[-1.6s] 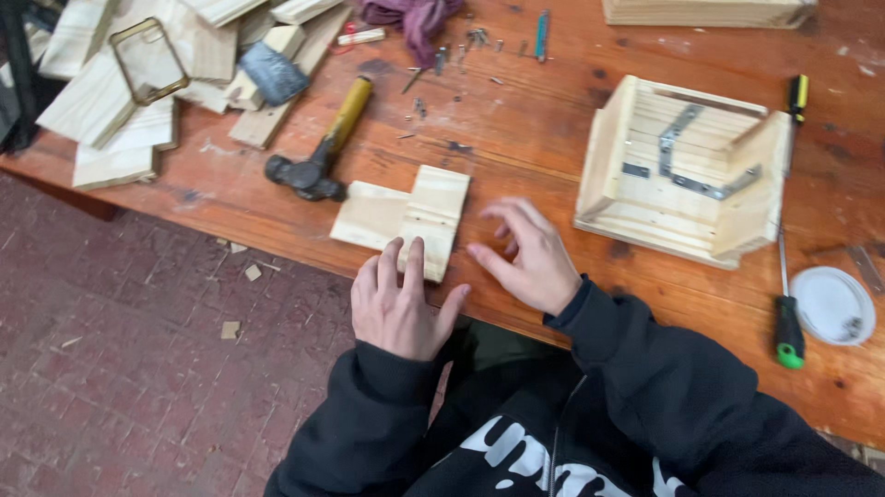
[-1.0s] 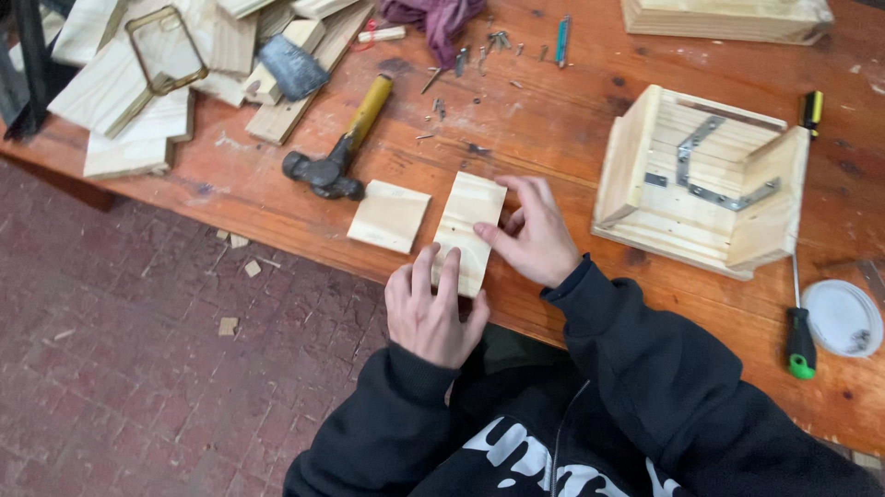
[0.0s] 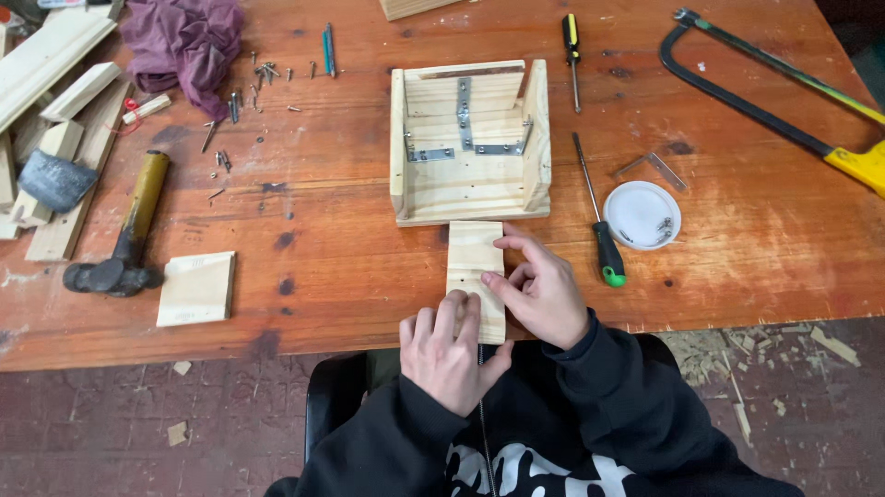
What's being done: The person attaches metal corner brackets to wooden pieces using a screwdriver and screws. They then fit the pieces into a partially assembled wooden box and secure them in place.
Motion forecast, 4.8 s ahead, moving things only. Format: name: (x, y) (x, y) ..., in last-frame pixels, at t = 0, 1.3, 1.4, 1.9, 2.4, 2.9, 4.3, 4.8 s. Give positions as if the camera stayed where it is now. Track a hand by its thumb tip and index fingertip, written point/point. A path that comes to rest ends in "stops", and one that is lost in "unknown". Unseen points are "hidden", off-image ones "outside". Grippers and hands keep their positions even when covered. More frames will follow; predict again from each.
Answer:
rectangular wooden board with pilot holes: (476, 276) (491, 254) (489, 254) (492, 259) (490, 259) (489, 261) (489, 260) (501, 265)
metal corner bracket: (658, 166) (656, 142) (655, 140) (525, 266) (503, 259) (497, 256) (498, 257) (506, 262)
left hand: (507, 340)/(473, 299) (476, 232)/(475, 223) (473, 249)/(471, 230) (482, 283)/(471, 244) (487, 275)/(476, 253) (470, 261)/(467, 255) (467, 262)/(466, 257) (484, 278)/(481, 258)
right hand: (486, 277)/(497, 250) (655, 164)/(637, 158) (673, 154)/(654, 146) (525, 239)/(532, 234) (520, 248)/(525, 257) (517, 250)/(519, 245) (511, 254)/(515, 241) (650, 210)/(653, 204)

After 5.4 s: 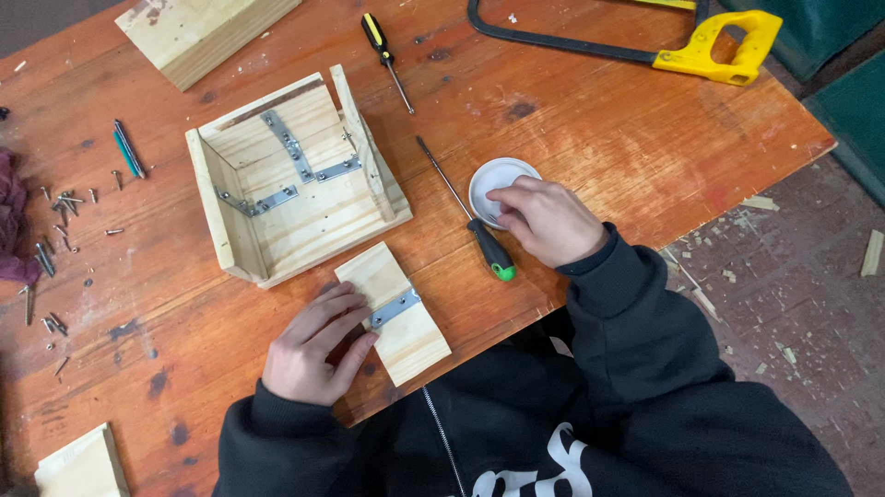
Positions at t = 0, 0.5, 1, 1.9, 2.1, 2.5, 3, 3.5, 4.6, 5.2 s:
rectangular wooden board with pilot holes: (394, 313) (394, 312) (392, 314) (372, 316) (372, 316) (375, 315) (375, 315) (375, 314) (382, 319) (386, 313)
green and black screwdriver: (474, 224) (474, 224) (474, 224) (474, 224) (474, 224) (474, 224) (474, 224) (474, 224) (471, 216) (432, 252)
left hand: (374, 332)/(370, 311) (372, 332)/(370, 310) (375, 331)/(367, 313) (387, 358)/(372, 325) (386, 359)/(373, 328) (387, 358)/(375, 326) (385, 356)/(373, 325) (385, 356)/(373, 325) (395, 314)/(385, 299) (389, 300)/(386, 299)
right hand: (504, 215)/(492, 203) (497, 201)/(495, 196) (500, 209)/(499, 207) (384, 300)/(353, 234) (392, 303)/(353, 231) (394, 305)/(355, 238) (396, 298)/(365, 250) (395, 301)/(366, 256) (484, 240)/(489, 216) (454, 241)/(514, 191)

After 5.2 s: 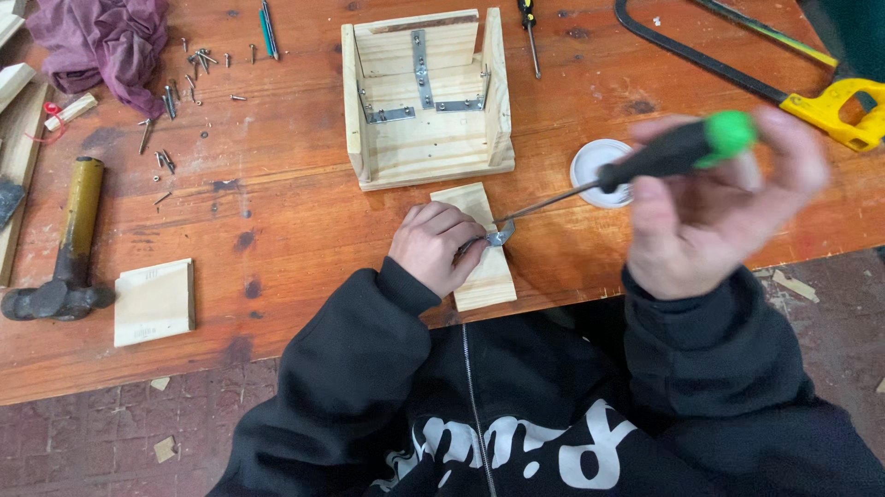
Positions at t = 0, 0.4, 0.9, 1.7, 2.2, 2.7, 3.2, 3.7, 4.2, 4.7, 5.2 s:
green and black screwdriver: (615, 175) (561, 176) (553, 173) (541, 164) (535, 183) (540, 201) (535, 193) (529, 195) (526, 203) (535, 188) (529, 186)
left hand: (484, 238)/(481, 236) (484, 237)/(482, 234) (485, 237)/(483, 233) (484, 237)/(483, 233) (485, 236)/(484, 235) (482, 239)/(481, 237) (476, 249)/(478, 232) (481, 256)/(480, 232) stops
right hand: (650, 167)/(761, 123) (569, 172)/(645, 114) (561, 169)/(616, 106) (513, 171)/(575, 119) (533, 185)/(559, 138) (544, 195)/(566, 164) (535, 200)/(559, 145) (536, 201)/(554, 146) (535, 198)/(518, 166) (501, 193)/(548, 136) (496, 191)/(533, 137)

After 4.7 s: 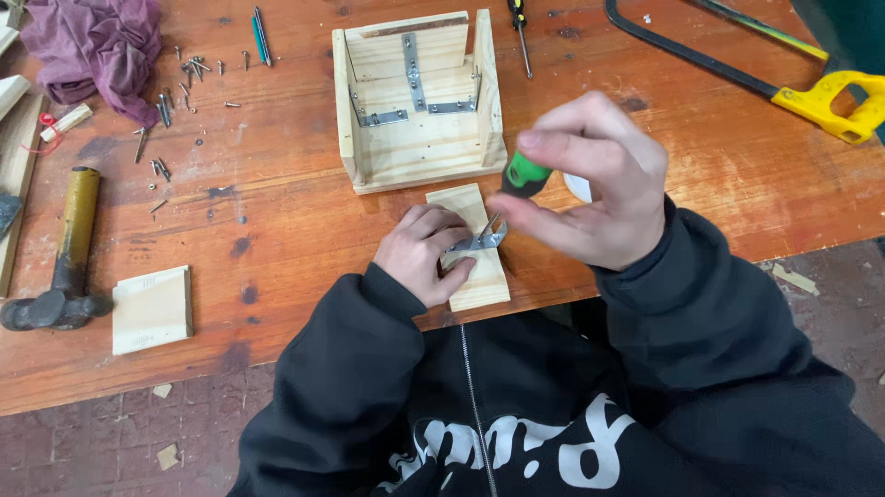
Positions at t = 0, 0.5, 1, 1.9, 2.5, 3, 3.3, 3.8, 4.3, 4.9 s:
green and black screwdriver: (512, 191) (504, 188) (510, 183) (495, 181) (494, 179) (498, 176) (507, 178) (598, 153) (543, 201) (532, 202)
white plastic lid with screws: (579, 185) (579, 185) (579, 185) (579, 185) (579, 185) (579, 185) (579, 185) (579, 185) (579, 185) (634, 166)
left hand: (473, 257)/(471, 236) (474, 258)/(470, 235) (474, 259)/(472, 235) (475, 257)/(472, 236) (474, 257)/(471, 237) (475, 258)/(470, 233) (474, 258)/(472, 234) (488, 278)/(477, 240) (497, 280)/(482, 242) (495, 274)/(481, 241)
right hand: (486, 195)/(527, 138) (480, 193)/(513, 139) (487, 183)/(530, 134) (481, 191)/(507, 132) (476, 190)/(505, 137) (470, 185)/(516, 128) (476, 184)/(531, 134) (607, 178)/(668, 172) (541, 229)/(563, 221) (619, 192)/(632, 183)

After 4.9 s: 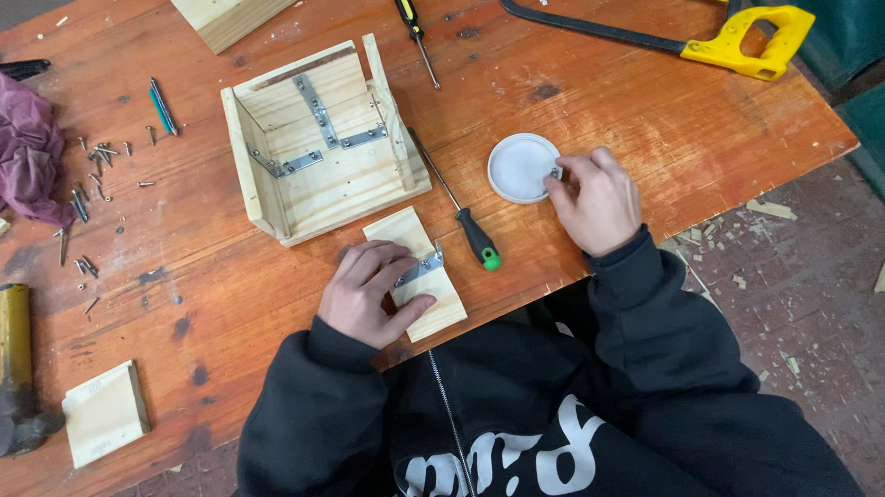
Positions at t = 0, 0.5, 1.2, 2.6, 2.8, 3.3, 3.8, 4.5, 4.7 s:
white plastic lid with screws: (524, 168) (524, 184) (513, 192) (444, 216) stops
small silver screw: hidden hidden (545, 192) (390, 275) stops
left hand: (433, 296)/(414, 265) (431, 294)/(415, 264) (429, 294)/(412, 264) (387, 283)/(387, 270) stops
right hand: (546, 180)/(557, 168) (555, 189)/(550, 174) (543, 199)/(540, 191) (400, 275)/(397, 279) (402, 273)/(399, 275) (403, 270)/(400, 273) (394, 278)/(393, 276) (418, 268)/(413, 267) (461, 246)/(461, 224)

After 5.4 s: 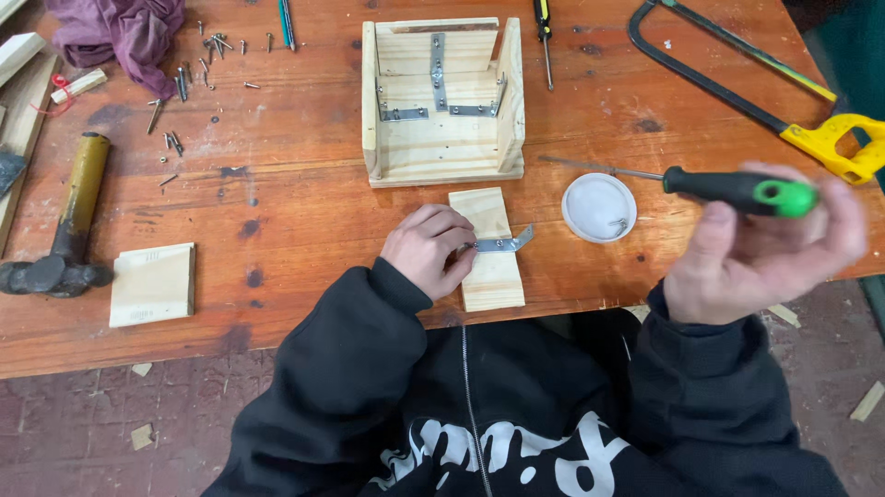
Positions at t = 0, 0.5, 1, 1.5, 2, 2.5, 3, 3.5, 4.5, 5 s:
green and black screwdriver: (678, 179) (566, 192) (558, 182) (533, 178) (541, 182) (533, 174) (526, 184) (518, 186) (520, 186) (522, 179)
right hand: (722, 203)/(804, 184) (610, 192)/(655, 127) (577, 163)/(640, 99) (528, 177)/(587, 113) (531, 170)/(616, 123) (549, 163)/(604, 112) (562, 158)/(576, 109) (540, 178)/(566, 122) (527, 174)/(582, 119) (532, 170)/(579, 114)

